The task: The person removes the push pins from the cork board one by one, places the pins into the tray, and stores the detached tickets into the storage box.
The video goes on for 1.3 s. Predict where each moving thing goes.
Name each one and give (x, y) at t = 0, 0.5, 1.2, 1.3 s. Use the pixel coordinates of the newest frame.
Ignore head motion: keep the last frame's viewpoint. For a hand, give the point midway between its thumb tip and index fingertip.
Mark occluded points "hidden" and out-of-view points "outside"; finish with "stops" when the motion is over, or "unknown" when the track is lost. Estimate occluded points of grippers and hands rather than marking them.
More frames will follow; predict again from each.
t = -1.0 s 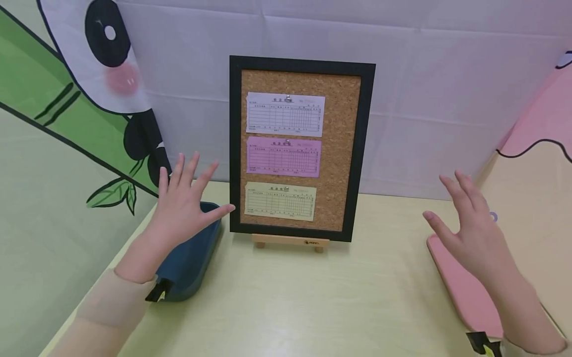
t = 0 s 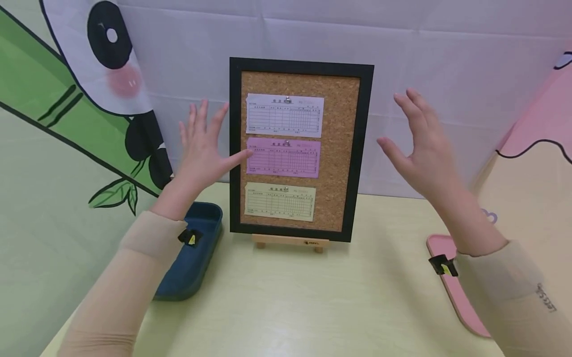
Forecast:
right hand: (379, 120) (336, 97) (298, 88) (292, 90)

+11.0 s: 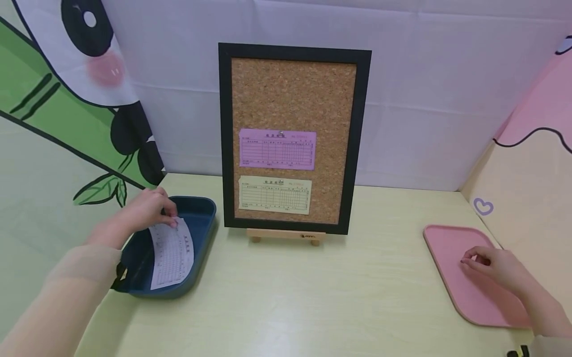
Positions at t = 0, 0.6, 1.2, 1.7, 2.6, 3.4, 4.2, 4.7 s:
left hand: (170, 224) (177, 226) (181, 219) (184, 197) (199, 179) (227, 166) (242, 155) (241, 147)
right hand: (454, 261) (453, 264) (456, 260) (455, 241) (432, 210) (377, 187) (321, 167) (294, 151)

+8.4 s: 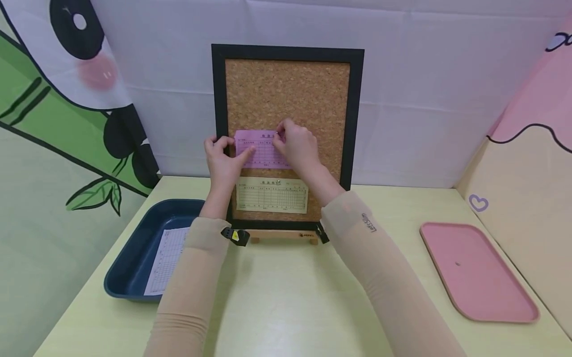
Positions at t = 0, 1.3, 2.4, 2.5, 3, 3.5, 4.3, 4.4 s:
pink paper ticket: (272, 150) (272, 150) (270, 150) (268, 151) (262, 153) (257, 151) (240, 157) (237, 158)
small metal push pin: (276, 133) (276, 133) (286, 135) (290, 136) (312, 133) (354, 139) (421, 160) (431, 161)
left hand: (239, 147) (239, 146) (232, 146) (231, 146) (224, 146) (217, 146) (199, 151) (195, 152)
right hand: (270, 134) (272, 135) (280, 137) (284, 138) (308, 133) (350, 139) (418, 160) (427, 161)

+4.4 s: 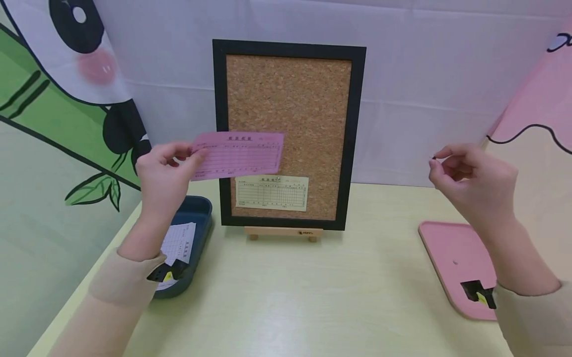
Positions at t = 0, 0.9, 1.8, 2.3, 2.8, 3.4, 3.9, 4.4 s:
pink paper ticket: (237, 155) (184, 174) (148, 203) (142, 227) (155, 240) (168, 248) (169, 256) (171, 257)
small metal push pin: (432, 160) (488, 195) (493, 215) (488, 228) (483, 240) (480, 251) (469, 259) (465, 261)
left hand: (195, 149) (130, 164) (109, 182) (122, 203) (142, 212) (159, 221) (169, 228) (172, 230)
right hand: (428, 159) (480, 197) (485, 220) (481, 230) (477, 243) (471, 253) (459, 260) (455, 262)

